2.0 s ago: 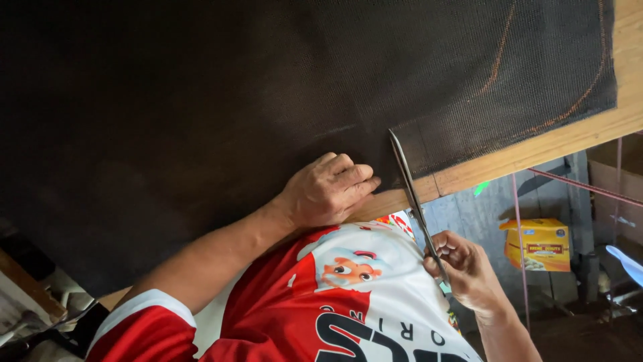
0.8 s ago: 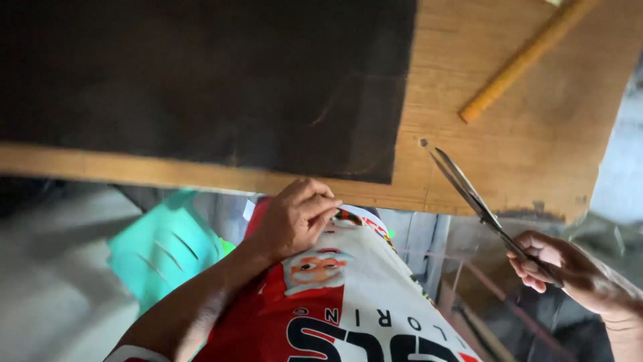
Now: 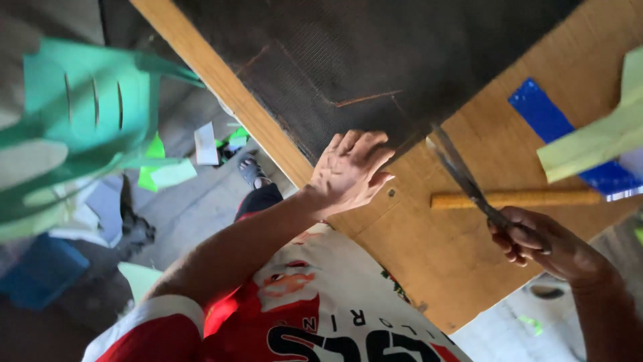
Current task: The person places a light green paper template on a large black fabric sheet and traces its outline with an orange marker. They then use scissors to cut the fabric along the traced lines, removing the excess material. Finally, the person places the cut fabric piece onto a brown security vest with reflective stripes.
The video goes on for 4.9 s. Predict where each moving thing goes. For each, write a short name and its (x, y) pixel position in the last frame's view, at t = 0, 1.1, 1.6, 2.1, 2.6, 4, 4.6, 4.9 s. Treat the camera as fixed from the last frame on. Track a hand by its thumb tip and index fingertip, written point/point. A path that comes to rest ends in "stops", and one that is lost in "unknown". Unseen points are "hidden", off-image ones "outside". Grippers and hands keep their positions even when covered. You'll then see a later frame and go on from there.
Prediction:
large metal scissors: (480, 198) (460, 180) (457, 179) (445, 168) (448, 166) (511, 105) (525, 93) (516, 101)
left hand: (387, 177)/(390, 151) (396, 150)/(402, 139) (395, 151)/(402, 138) (396, 150)/(401, 139) (394, 150)/(400, 138) (391, 141)/(394, 142) (394, 142)/(390, 150) (389, 141)/(389, 152)
right hand: (512, 230)/(495, 236) (489, 207)/(477, 214) (478, 220)/(478, 219) (465, 208)/(464, 207) (468, 205)/(471, 208) (570, 113)/(558, 113) (586, 111)/(568, 97) (585, 114)/(566, 97)

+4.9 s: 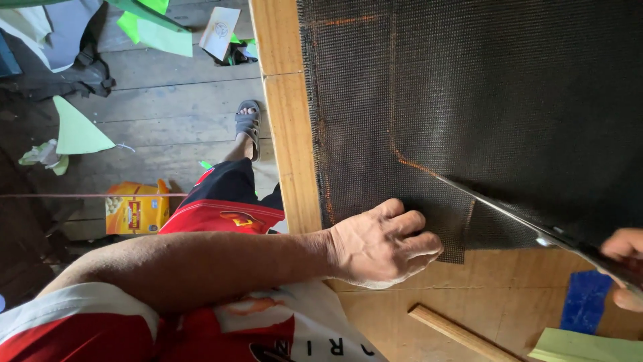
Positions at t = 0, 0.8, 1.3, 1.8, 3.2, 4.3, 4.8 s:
large metal scissors: (553, 236) (532, 229) (514, 232) (512, 234) (467, 249) (400, 239) (391, 223)
left hand: (431, 248)/(420, 252) (425, 249)/(411, 256) (428, 250)/(413, 256) (430, 249)/(419, 253) (348, 152)/(355, 86) (348, 151)/(353, 90) (348, 151)/(351, 90)
right hand: (602, 302)/(599, 271) (583, 290)/(585, 273) (554, 288)/(562, 280) (552, 292)/(564, 283) (492, 311)/(482, 288) (395, 297)/(400, 299) (378, 287)/(384, 286)

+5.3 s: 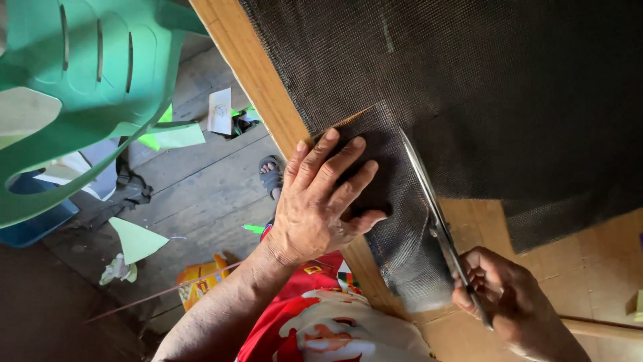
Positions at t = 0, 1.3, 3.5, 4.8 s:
large metal scissors: (443, 231) (443, 203) (622, 218) outside
left hand: (386, 214)/(374, 165) (386, 215)/(375, 170) (365, 163)/(385, 160) (429, 219)/(436, 228)
right hand: (460, 303)/(464, 296) (468, 264)/(473, 263) outside outside

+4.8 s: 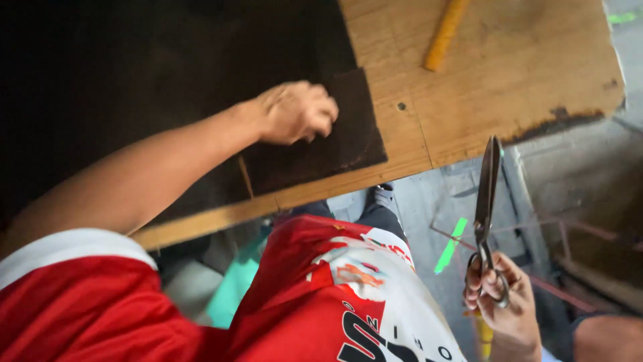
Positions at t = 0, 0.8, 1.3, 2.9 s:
large metal scissors: (483, 229) (330, 308) (339, 294) (265, 240)
small L-shaped black mesh fabric piece: (327, 146) (331, 142) (367, 140) (361, 149)
left hand: (316, 137)/(322, 133) (346, 127)/(379, 116) (379, 115)/(399, 102) (334, 172)/(369, 131)
right hand: (488, 277)/(487, 280) (302, 343)/(303, 332) (315, 328)/(314, 317) (229, 256)/(237, 253)

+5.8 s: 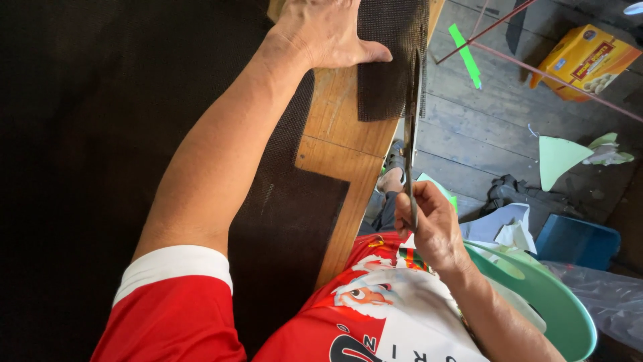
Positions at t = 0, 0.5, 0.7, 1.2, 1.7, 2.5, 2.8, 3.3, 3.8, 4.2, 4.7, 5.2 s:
large metal scissors: (410, 149) (411, 132) (412, 132) (415, 105) (423, 84) (420, 82) (422, 64) (431, 58) (440, 47) (445, 39) (454, 27) (462, 11)
right hand: (398, 197)/(405, 206) (399, 177)/(405, 187) (401, 178)/(409, 189) (401, 154)/(411, 167) (416, 132)/(420, 148) (410, 135)/(420, 147) (414, 110)/(421, 129) (435, 121)/(438, 123) (445, 98)/(452, 114) (454, 89)/(459, 106) (473, 76)/(481, 92) (492, 57)/(499, 70)

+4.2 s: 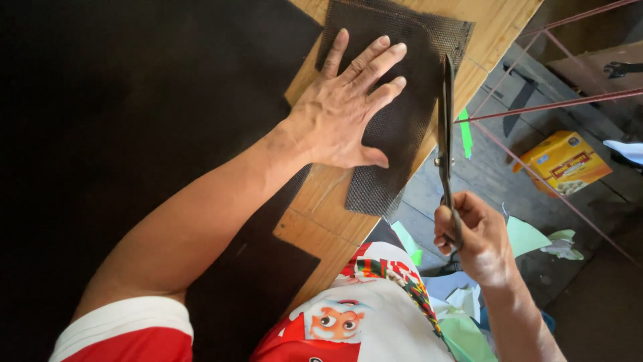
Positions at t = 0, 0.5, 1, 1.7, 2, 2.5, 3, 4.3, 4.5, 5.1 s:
large metal scissors: (445, 160) (455, 153) (466, 141) (479, 124) (496, 118) (501, 105) (512, 95) (506, 68) (504, 70) (482, 58)
right hand: (441, 210)/(442, 221) (460, 207)/(463, 217) (480, 197)/(483, 205) (501, 177)/(509, 186) (527, 172)/(532, 178) (541, 146)/(546, 156) (562, 126)/(557, 141) (563, 94)/(578, 92) (559, 93)/(580, 90) (533, 81)/(549, 80)

